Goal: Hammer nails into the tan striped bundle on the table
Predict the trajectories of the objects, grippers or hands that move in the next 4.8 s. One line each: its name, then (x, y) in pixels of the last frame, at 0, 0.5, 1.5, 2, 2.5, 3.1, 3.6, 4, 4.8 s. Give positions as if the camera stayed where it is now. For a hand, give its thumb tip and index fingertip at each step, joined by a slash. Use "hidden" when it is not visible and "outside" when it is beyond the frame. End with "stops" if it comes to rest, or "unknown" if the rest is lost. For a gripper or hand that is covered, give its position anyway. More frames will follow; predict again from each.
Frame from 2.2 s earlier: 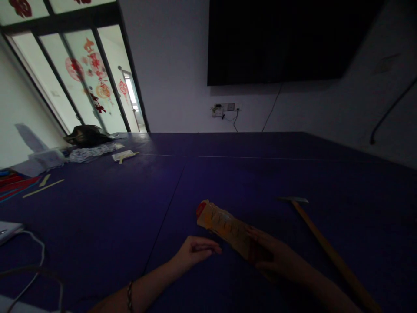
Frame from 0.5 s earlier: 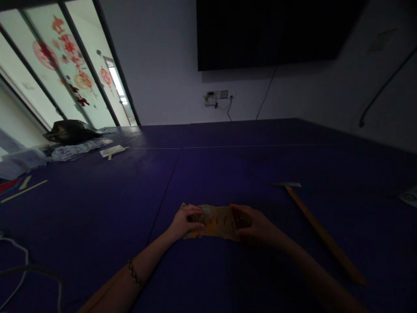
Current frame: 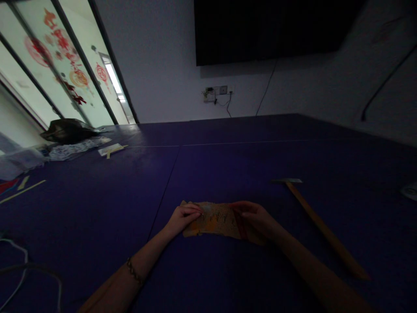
left hand: (201, 214)/(204, 216) (193, 203)/(200, 210) (195, 206)/(192, 213) (204, 218)/(206, 218) (195, 206)/(195, 214) (190, 202)/(188, 209) (215, 217)/(205, 219) (213, 216)/(213, 219) (206, 205)/(203, 217)
right hand: (238, 215)/(232, 207) (239, 221)/(241, 216) (237, 220)/(237, 215) (237, 223)/(234, 221) (236, 221)/(235, 220) (237, 211)/(234, 213) (233, 222)/(229, 219) (230, 224)/(226, 220) (231, 215)/(228, 215)

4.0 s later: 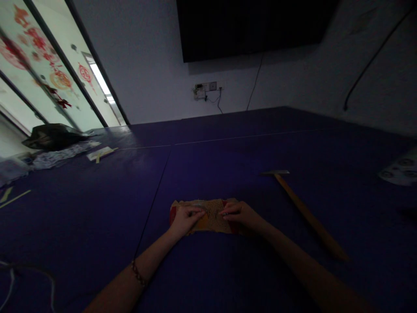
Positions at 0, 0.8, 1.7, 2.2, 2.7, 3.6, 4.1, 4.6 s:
bunch of small metal nails: (210, 214) (208, 214) (209, 214) (207, 211) (205, 212) (185, 204) (182, 221) (185, 223)
left hand: (205, 213)/(205, 216) (197, 203)/(194, 215) (210, 215)/(213, 215) (203, 207)/(205, 208) (205, 210)/(204, 213) (186, 194)/(185, 199) (186, 216)/(183, 213) (187, 219)/(185, 214)
right hand: (221, 219)/(217, 216) (221, 210)/(219, 211) (215, 218)/(212, 218) (216, 217)/(213, 219) (218, 214)/(216, 214) (228, 197)/(226, 199) (183, 213)/(184, 221) unknown

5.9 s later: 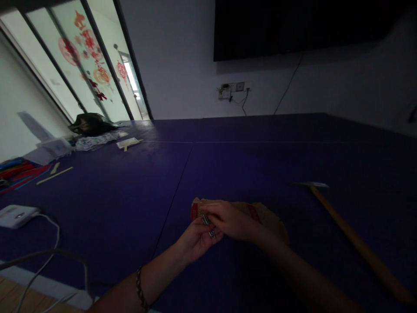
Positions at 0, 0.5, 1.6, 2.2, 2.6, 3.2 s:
left hand: (216, 226)/(215, 218) (217, 228)/(216, 225) (218, 233)/(213, 229) (220, 238)/(213, 231) (223, 244)/(214, 235) (223, 246)/(221, 232)
right hand: (209, 216)/(199, 223) (212, 222)/(205, 230) (209, 210)/(209, 223) (215, 222)/(208, 226) (211, 225)/(202, 228) (213, 235)/(210, 233)

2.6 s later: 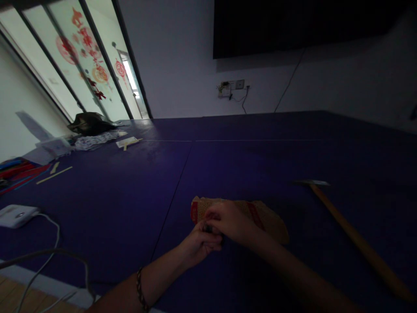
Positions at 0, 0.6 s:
right hand: (211, 223)/(202, 226) (213, 233)/(210, 231)

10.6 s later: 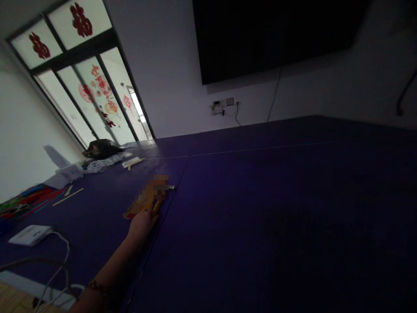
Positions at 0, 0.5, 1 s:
left hand: (157, 216)/(153, 218) (178, 222)/(179, 213) (228, 279)/(237, 266)

